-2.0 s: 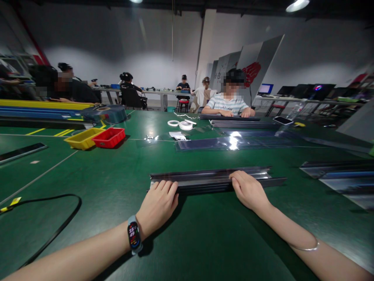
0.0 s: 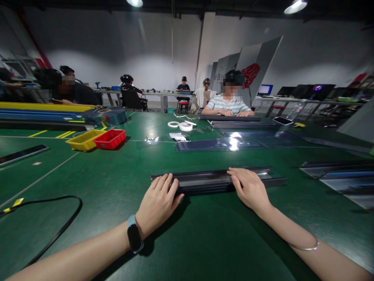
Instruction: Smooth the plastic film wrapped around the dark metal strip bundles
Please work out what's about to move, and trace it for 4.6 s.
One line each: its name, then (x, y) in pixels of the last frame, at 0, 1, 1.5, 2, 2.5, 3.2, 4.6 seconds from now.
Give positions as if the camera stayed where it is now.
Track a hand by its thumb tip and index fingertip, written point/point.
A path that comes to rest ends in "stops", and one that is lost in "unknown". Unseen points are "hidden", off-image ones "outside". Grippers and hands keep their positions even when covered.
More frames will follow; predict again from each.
film-wrapped dark metal strip bundle: (214, 181) (214, 181) (214, 181) (214, 181) (214, 181) (212, 180) (227, 176)
left hand: (182, 196)/(179, 182) (181, 195)/(178, 186) (181, 195)/(178, 188) (180, 195)/(177, 190) (180, 194)/(180, 184) (182, 193)/(174, 189) (193, 186)/(190, 183)
right hand: (234, 179)/(228, 172) (234, 180)/(230, 178) (233, 179)/(231, 179) (233, 180)/(230, 180) (233, 180)/(228, 176) (230, 178)/(228, 179) (190, 187)/(193, 181)

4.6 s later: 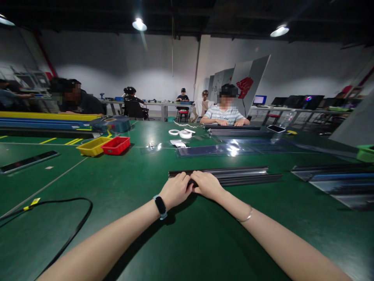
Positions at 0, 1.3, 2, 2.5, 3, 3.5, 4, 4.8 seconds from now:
left hand: (193, 184)/(190, 182) (189, 184)/(185, 183) (189, 184)/(184, 184) (189, 184)/(184, 184) (189, 183)/(185, 180) (179, 178)/(176, 172) (180, 178)/(177, 173) (178, 180)/(176, 176)

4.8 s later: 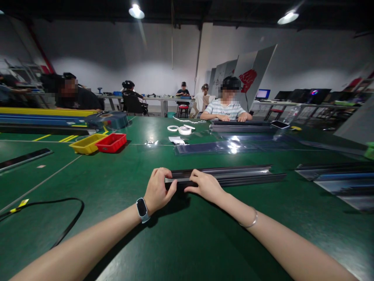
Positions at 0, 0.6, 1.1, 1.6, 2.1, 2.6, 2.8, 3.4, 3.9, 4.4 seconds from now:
left hand: (174, 181)/(172, 177) (175, 181)/(173, 178) (181, 184)/(179, 180) (185, 185)/(177, 183) (185, 178)/(181, 177) (186, 175)/(179, 176) (186, 177)/(179, 177) (186, 177)/(183, 175) stops
right hand: (186, 191)/(191, 183) (186, 190)/(193, 184) (186, 190)/(191, 183) (186, 187)/(186, 180) (184, 179)/(184, 177) (185, 176)/(185, 174) (184, 177)/(185, 175) (187, 178)/(185, 174) (186, 178)/(183, 169) (187, 178)/(182, 167)

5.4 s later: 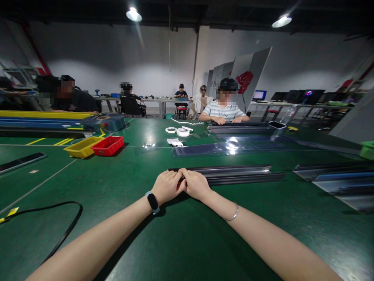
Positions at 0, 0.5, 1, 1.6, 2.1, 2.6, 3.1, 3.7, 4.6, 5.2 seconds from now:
left hand: (185, 181)/(182, 179) (184, 181)/(181, 181) (185, 178)/(182, 175) (185, 177)/(181, 172) (183, 177)/(180, 177) (184, 178)/(179, 180) (187, 182)/(183, 182) (185, 179)/(181, 182) stops
right hand: (185, 182)/(180, 174) (183, 182)/(184, 179) (180, 183)/(183, 179) (179, 183)/(181, 174) (180, 181)/(182, 177) (187, 176)/(190, 179) (188, 174)/(190, 177) (188, 173)/(191, 178) (185, 175)/(188, 179) (186, 174)/(185, 174)

